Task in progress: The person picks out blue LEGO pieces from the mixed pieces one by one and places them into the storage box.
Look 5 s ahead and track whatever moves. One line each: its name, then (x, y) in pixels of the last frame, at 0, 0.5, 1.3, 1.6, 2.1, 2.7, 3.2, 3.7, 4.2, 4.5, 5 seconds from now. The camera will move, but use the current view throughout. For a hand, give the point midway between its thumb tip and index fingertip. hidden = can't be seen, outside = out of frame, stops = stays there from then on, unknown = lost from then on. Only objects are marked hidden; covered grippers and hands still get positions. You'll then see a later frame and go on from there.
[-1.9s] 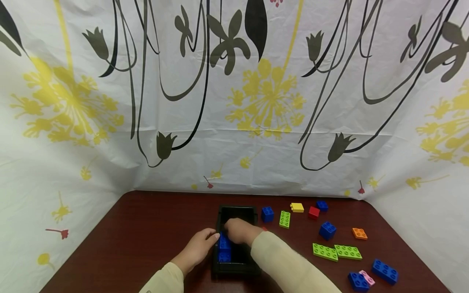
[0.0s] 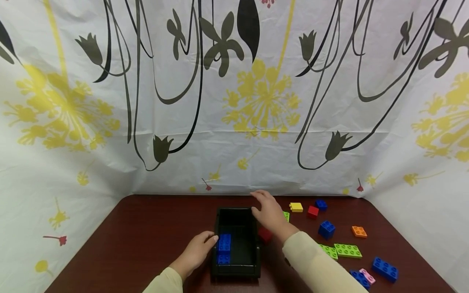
blue square LEGO brick: (265, 214) (265, 214) (263, 213) (263, 214) (263, 214) (264, 213) (265, 211) (264, 205) (251, 204) (244, 207) (234, 213)
right hand: (255, 202) (263, 205) (264, 211) (264, 213) (266, 213) (266, 214) (267, 211) (265, 204) (253, 202) (246, 206) (237, 212)

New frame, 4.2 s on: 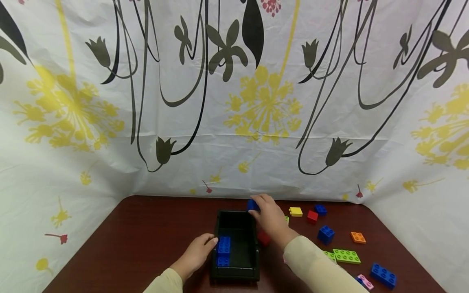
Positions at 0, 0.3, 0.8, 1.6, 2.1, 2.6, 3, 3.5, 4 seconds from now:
blue square LEGO brick: (253, 206) (246, 209) (237, 214) (229, 220) (224, 223) hidden hidden hidden hidden
right hand: (254, 205) (247, 209) (238, 214) (232, 222) (228, 225) (229, 228) (228, 225) stops

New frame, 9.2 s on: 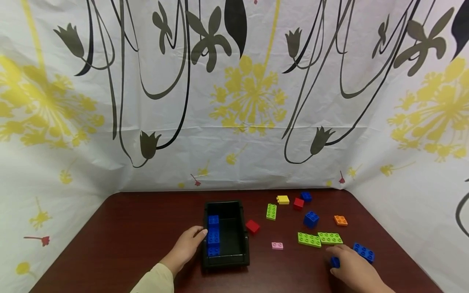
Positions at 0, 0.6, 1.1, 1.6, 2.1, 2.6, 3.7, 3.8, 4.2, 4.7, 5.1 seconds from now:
blue rectangular LEGO brick: (335, 262) (336, 264) (338, 264) (332, 260) (304, 243) (287, 241) (241, 245) (237, 245) (226, 243) (225, 245) (224, 247)
right hand: (330, 264) (335, 268) (339, 268) (331, 263) (304, 246) (286, 243) (241, 246) (238, 247) (228, 245) (229, 246) (228, 249)

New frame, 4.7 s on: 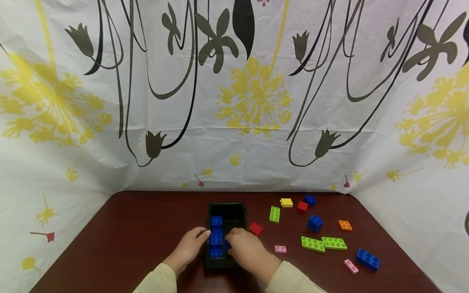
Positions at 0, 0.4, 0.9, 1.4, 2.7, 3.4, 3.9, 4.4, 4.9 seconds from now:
right hand: (232, 247) (231, 250) (229, 252) (229, 253) (235, 241) (258, 228) (279, 222) (295, 221) (306, 222)

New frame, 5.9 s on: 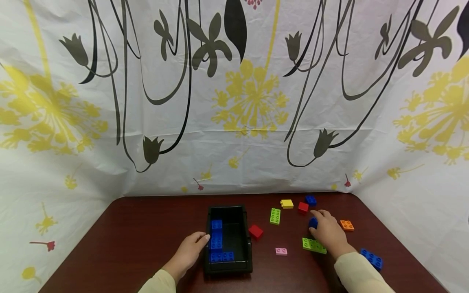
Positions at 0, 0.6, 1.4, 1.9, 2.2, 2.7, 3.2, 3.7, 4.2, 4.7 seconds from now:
blue square LEGO brick: (313, 223) (313, 221) (311, 221) (303, 212) (292, 209) (273, 211) (253, 218) (238, 226) (229, 233) (225, 238)
right hand: (315, 221) (317, 222) (316, 221) (307, 212) (296, 208) (276, 210) (257, 218) (243, 226) (234, 233) (230, 241)

